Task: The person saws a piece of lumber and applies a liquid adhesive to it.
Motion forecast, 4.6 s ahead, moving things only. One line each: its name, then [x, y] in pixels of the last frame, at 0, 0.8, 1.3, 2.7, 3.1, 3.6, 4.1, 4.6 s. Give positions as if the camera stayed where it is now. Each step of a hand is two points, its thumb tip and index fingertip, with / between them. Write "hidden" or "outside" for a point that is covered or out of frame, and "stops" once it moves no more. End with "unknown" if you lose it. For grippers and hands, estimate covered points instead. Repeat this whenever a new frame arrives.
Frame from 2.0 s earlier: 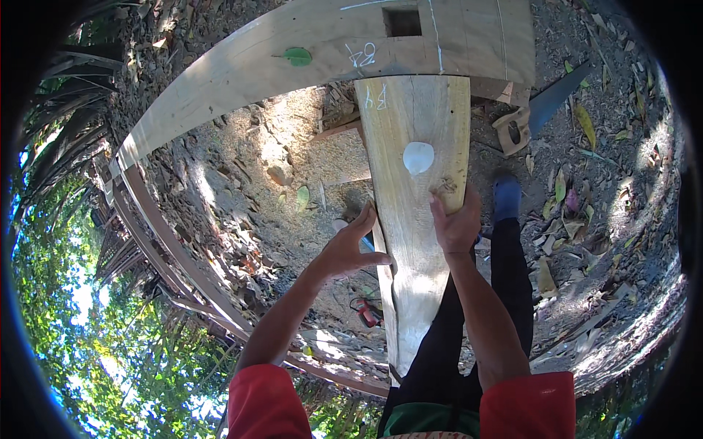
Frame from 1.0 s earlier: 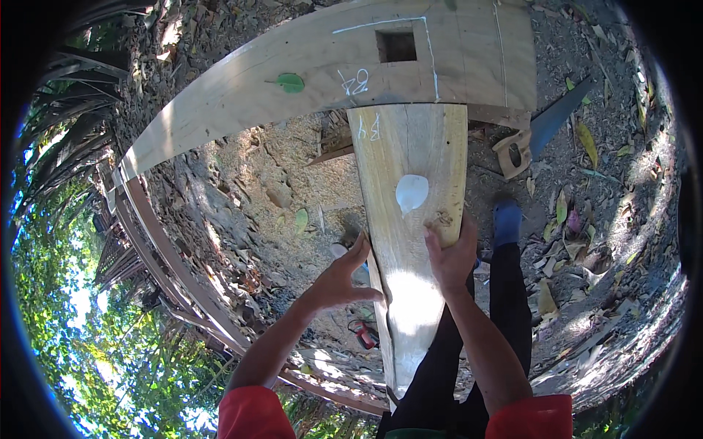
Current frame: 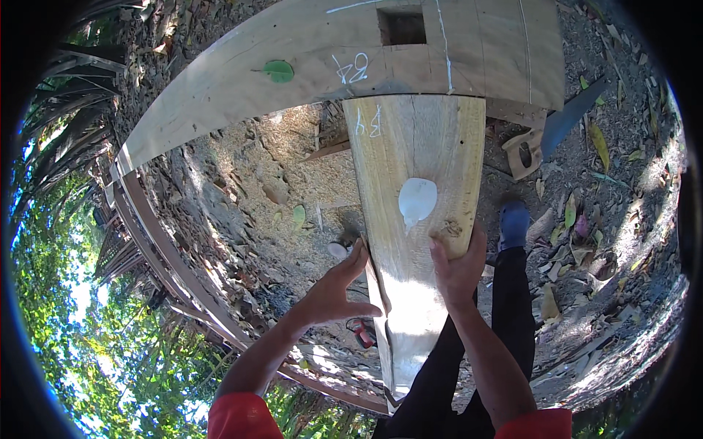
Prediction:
long pale wooden beam marked B4: [412, 241] [412, 229] [415, 227] [414, 226] [415, 224] [410, 224] stops

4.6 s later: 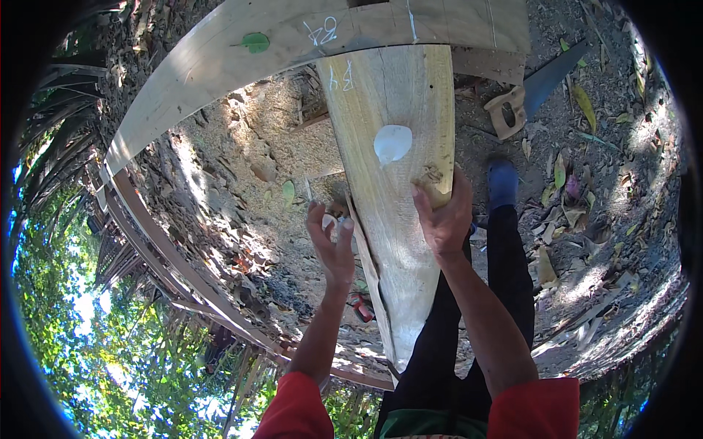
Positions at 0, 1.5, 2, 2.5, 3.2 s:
long pale wooden beam marked B4: [395, 192] [367, 202] [386, 202] stops
left hand: [361, 224]/[337, 205] [385, 325]/[385, 319] [420, 344]/[420, 336] [407, 385]/[411, 371] [458, 371]/[465, 359]
right hand: [414, 191]/[454, 166] [421, 205]/[448, 177] [500, 263]/[501, 263] [510, 282]/[519, 272] [540, 339]/[556, 317]

